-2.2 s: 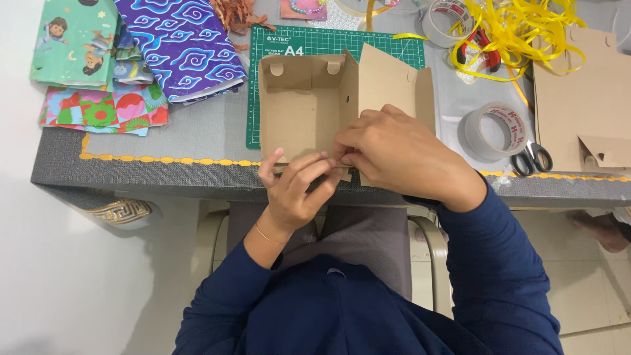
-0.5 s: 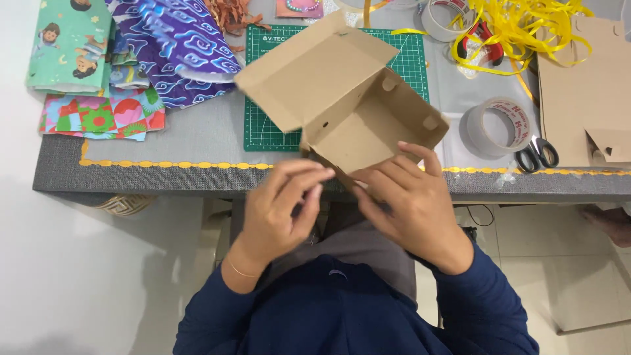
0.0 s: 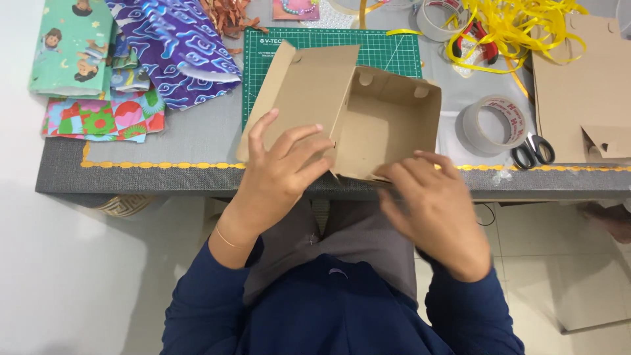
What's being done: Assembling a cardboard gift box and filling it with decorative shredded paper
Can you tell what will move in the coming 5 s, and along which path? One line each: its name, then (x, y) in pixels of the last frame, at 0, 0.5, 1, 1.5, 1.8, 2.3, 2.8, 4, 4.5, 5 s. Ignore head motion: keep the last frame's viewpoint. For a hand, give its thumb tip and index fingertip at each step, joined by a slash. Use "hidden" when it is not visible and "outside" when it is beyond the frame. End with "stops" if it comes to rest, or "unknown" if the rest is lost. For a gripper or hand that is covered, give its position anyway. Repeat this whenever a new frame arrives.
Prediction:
brown cardboard box: (342, 113) (333, 120) (331, 128) (340, 126) (340, 125) (341, 127) (342, 125) (348, 130) stops
left hand: (314, 148)/(329, 158) (313, 164)/(312, 163) (326, 173)/(325, 174) (350, 175)/(343, 176) (349, 176)/(345, 177) (351, 176)/(347, 176) (353, 172)/(349, 174) (272, 209)/(277, 180) (287, 200)/(294, 198) (307, 219)/(311, 218)
right hand: (385, 188)/(382, 180) (380, 177)/(364, 185) (358, 188)/(352, 194) (353, 192)/(351, 199) (354, 183)/(353, 197) (354, 181)/(356, 197) (352, 179)/(355, 192) (369, 168)/(362, 168) (379, 183)/(372, 174) (336, 204)/(333, 212)

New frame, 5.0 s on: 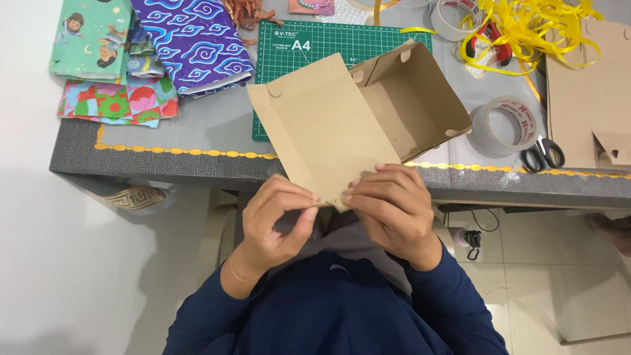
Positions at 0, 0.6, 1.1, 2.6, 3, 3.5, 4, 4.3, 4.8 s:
brown cardboard box: (359, 122) (366, 124) (368, 118) (372, 115) (374, 116) (375, 115) (378, 120) (384, 132) (389, 120)
left hand: (317, 208)/(321, 208) (330, 191)/(321, 197) (330, 184)/(323, 190) (329, 181)/(328, 186) (335, 183)/(331, 187) (342, 198)/(343, 192) (345, 203)/(350, 189) (286, 145)/(286, 148) (396, 213)/(405, 215)
right hand: (346, 196)/(343, 203) (342, 203)/(337, 210) (340, 192)/(337, 201) (342, 188)/(336, 195) (344, 190)/(340, 199) (357, 192)/(352, 201) (367, 191)/(363, 199) (404, 204)/(394, 218) (414, 229)/(420, 187)

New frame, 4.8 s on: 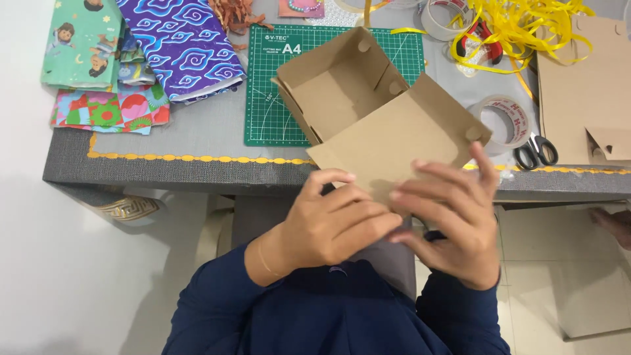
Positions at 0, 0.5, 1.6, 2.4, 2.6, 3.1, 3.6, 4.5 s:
brown cardboard box: (375, 120) (386, 123) (383, 120) (383, 118) (383, 112) (390, 108) (400, 96) (354, 79)
left hand: (384, 214)/(393, 215) (375, 205)/(380, 211) (385, 206)/(381, 220) (389, 200)/(384, 218) (393, 201)/(393, 207) (401, 192)/(401, 197) (412, 180)/(422, 173) (288, 106)/(266, 62)
right hand: (403, 230)/(409, 187) (406, 204)/(416, 208) (394, 205)/(404, 204) (398, 198)/(404, 201) (405, 196)/(410, 199) (415, 198)/(418, 192) (433, 179)/(446, 178) (402, 128)/(415, 88)

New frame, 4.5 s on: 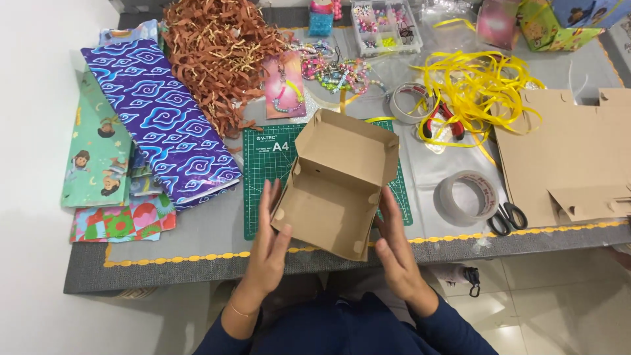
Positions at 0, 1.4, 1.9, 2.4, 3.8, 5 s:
brown cardboard box: (337, 185) (338, 172) (340, 167) (339, 168) stops
stack of patterned wrapping papers: (150, 130) (150, 130) (159, 126) (159, 122) (128, 126) (115, 126)
left hand: (283, 223)/(261, 182) (305, 234)/(302, 221) (171, 154)/(107, 157) (182, 157)/(132, 141) (97, 147)/(85, 111) (191, 146)/(164, 82)
right hand: (382, 233)/(390, 187) (363, 237)/(364, 227) (370, 228)/(368, 224) (371, 231)/(370, 225) (371, 243)/(389, 214) (204, 113)/(188, 114)

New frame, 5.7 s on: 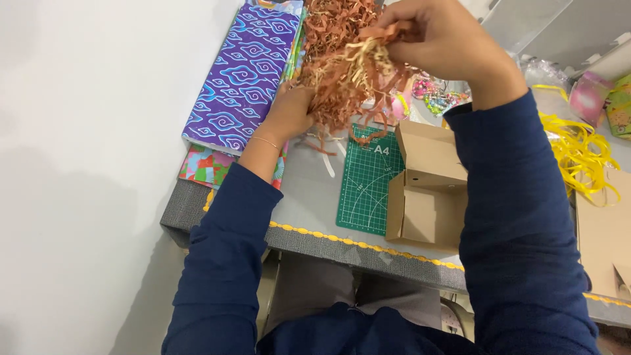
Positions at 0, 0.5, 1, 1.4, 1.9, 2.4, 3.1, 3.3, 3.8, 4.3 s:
large clump of brown shredded paper: (357, 71) (464, 105) (576, 140) (449, 199) (448, 206) stops
small clump of brown shredded paper: hidden hidden hidden hidden (344, 126) (351, 136) (361, 123) (382, 115) (544, 206) (452, 195)
left hand: (308, 113)/(310, 109) (317, 115)/(320, 103) (308, 121)/(321, 105) (311, 118)/(319, 102) (325, 124)/(331, 89) (334, 138)/(373, 104) (362, 135)/(368, 113) (379, 124)/(369, 91) (328, 121)/(345, 108) (328, 124)/(351, 110)

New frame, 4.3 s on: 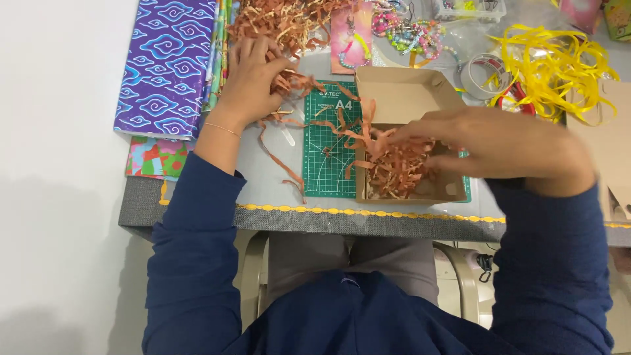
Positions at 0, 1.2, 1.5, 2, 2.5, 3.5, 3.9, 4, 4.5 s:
large clump of brown shredded paper: (396, 172) (396, 172) (396, 172) (396, 172) (406, 168) (436, 166) (417, 164) (411, 167) (436, 163)
long brown paper strip: (281, 164) (282, 160) (328, 128) (474, 110) hidden hidden hidden hidden hidden
left hand: (272, 89)/(293, 67) (264, 95)/(286, 56) (268, 87)/(282, 60) (268, 88)/(280, 57) (346, 160)/(349, 116) (412, 156)/(419, 153) (373, 185)/(354, 146) (379, 192)/(358, 153) (409, 168)/(419, 160)
right hand: (426, 167)/(388, 140) (326, 177)/(294, 158) (359, 136)/(344, 143) (453, 85)/(458, 87) (424, 175)/(406, 168) (486, 175)/(461, 166) (446, 166)/(429, 157) (422, 172)/(401, 162) (466, 151)/(451, 135)

